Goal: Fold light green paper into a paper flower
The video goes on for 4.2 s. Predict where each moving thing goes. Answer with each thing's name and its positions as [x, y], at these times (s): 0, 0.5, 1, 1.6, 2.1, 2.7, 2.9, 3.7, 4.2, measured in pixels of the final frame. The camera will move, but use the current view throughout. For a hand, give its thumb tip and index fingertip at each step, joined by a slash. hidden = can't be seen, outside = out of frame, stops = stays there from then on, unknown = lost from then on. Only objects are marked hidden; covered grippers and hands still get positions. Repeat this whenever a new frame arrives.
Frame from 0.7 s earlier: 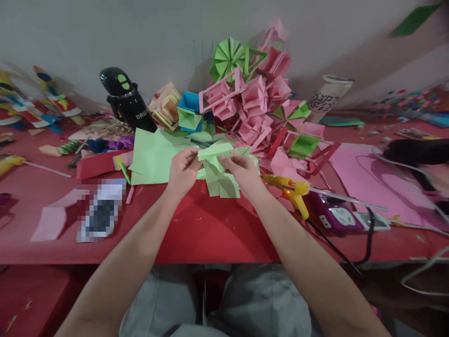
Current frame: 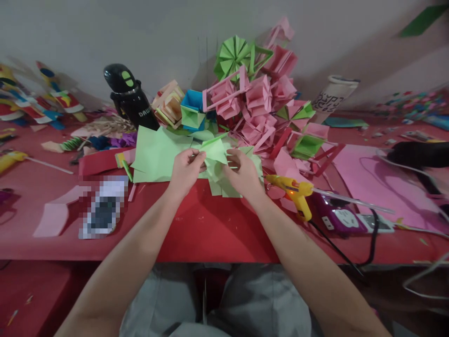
light green folded paper piece: [214, 155] [224, 157] [213, 178] [210, 185] [208, 176] [205, 168] [205, 167] [220, 190] [220, 190]
left hand: [208, 153]/[202, 158] [228, 172]/[224, 169] [216, 166]/[215, 168] [216, 170]/[213, 178] [208, 155]/[204, 167] [197, 148]/[194, 161] [198, 149]/[198, 157] [215, 165]/[215, 169] [200, 165]/[199, 169]
right hand: [219, 165]/[224, 152] [241, 164]/[233, 146] [234, 174]/[215, 163] [229, 176]/[214, 170] [224, 159]/[232, 158] [247, 149]/[245, 161] [244, 151]/[243, 158] [226, 160]/[215, 163] [223, 159]/[219, 172]

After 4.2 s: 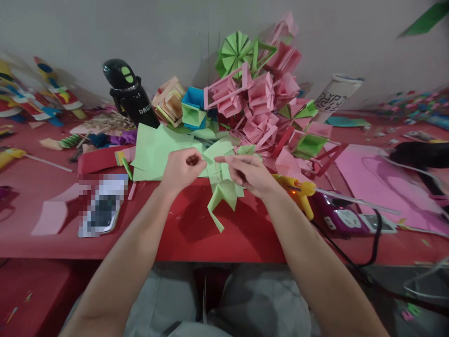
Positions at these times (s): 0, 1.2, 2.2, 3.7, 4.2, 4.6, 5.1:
light green folded paper piece: [222, 189] [217, 165] [218, 157] [216, 159] [221, 159] stops
left hand: [202, 163]/[201, 168] [205, 161]/[206, 155] [214, 151]/[211, 153] [206, 156]/[207, 150] [216, 161]/[214, 159] [224, 162]/[221, 161] [220, 162]/[217, 164]
right hand: [225, 157]/[221, 171] [234, 148]/[234, 155] [221, 159]/[228, 152] [229, 152]/[233, 143] [225, 157]/[226, 163] [226, 161]/[222, 164] [222, 163]/[218, 165]

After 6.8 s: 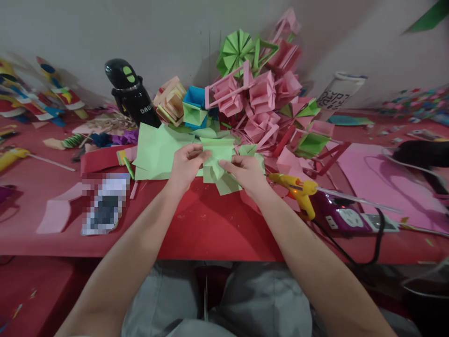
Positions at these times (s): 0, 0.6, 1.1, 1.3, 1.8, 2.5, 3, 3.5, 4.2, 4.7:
light green folded paper piece: [217, 159] [216, 160] [215, 159] [214, 156] [218, 158] [214, 157] [220, 150] [220, 152] [220, 150] [219, 147]
left hand: [213, 152]/[205, 151] [217, 155]/[199, 157] [213, 153]/[200, 155] [213, 155]/[206, 150] [209, 162]/[217, 157] [211, 150]/[207, 147] [214, 150]/[206, 149] [217, 154]/[208, 148] [217, 157]/[207, 149] [213, 155]/[206, 152]
right hand: [218, 160]/[236, 171] [216, 162]/[234, 173] [218, 163]/[229, 173] [222, 156]/[226, 163] [227, 152]/[230, 155] [225, 156]/[226, 152] [216, 160]/[223, 168] [227, 152]/[230, 160] [226, 153]/[230, 150] [226, 158]/[230, 155]

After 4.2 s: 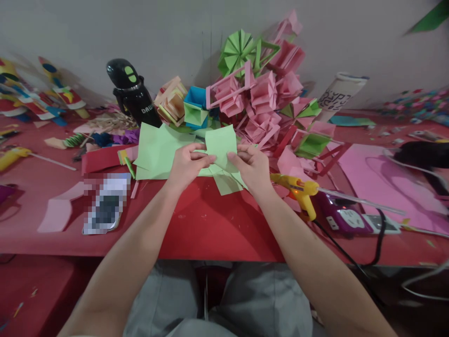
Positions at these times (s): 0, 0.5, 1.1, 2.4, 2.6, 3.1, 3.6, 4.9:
light green folded paper piece: [221, 150] [220, 147] [219, 157] [222, 162] [224, 160] [222, 156] [222, 150] [216, 171]
left hand: [218, 157]/[208, 149] [214, 155]/[207, 152] [212, 151]/[210, 151] [217, 153]/[214, 152] [220, 157]/[216, 148] [210, 147]/[210, 148] [213, 156]/[210, 152] [220, 172]/[216, 169]
right hand: [227, 153]/[231, 150] [227, 158]/[231, 156] [232, 155]/[226, 154] [225, 155]/[234, 144] [225, 156]/[228, 150] [221, 166]/[218, 164] [223, 158]/[226, 160] [219, 165]/[220, 163]

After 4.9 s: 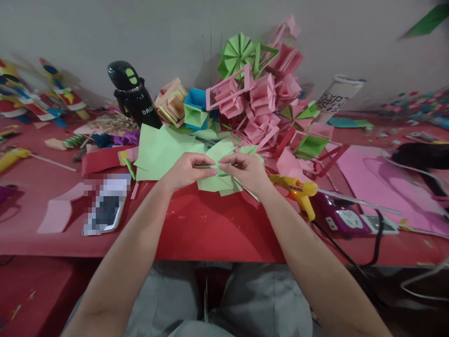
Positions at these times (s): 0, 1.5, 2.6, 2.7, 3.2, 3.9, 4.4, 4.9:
left hand: [220, 173]/[216, 170] [215, 166]/[215, 171] [215, 171]/[213, 175] [217, 172]/[216, 176] [216, 164]/[214, 167] [215, 170]/[215, 169] [216, 170]/[217, 170] [220, 172]/[221, 166]
right hand: [219, 166]/[220, 164] [221, 166]/[225, 165] [221, 168]/[225, 171] [221, 169]/[226, 173] [217, 174]/[219, 162] [217, 172]/[217, 172] [218, 168]/[221, 158] [221, 164]/[225, 158]

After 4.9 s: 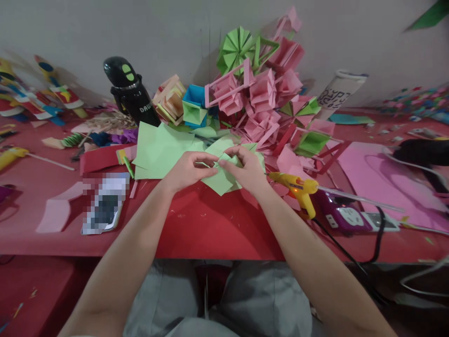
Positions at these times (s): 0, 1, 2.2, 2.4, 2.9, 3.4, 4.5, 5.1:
light green folded paper piece: [220, 174] [218, 173] [216, 172] [215, 163] stops
left hand: [219, 170]/[220, 163] [217, 170]/[220, 167] [217, 164]/[216, 164] [211, 157]/[210, 156] [208, 157]/[208, 156] [209, 157]/[211, 153] [218, 160]/[204, 164] [217, 159]/[204, 163]
right hand: [220, 161]/[224, 156] [218, 167]/[223, 166] [223, 154]/[225, 159] [224, 156]/[227, 155] [219, 166]/[226, 167] [222, 159]/[229, 157] [222, 156]/[227, 167] [231, 147]/[230, 166]

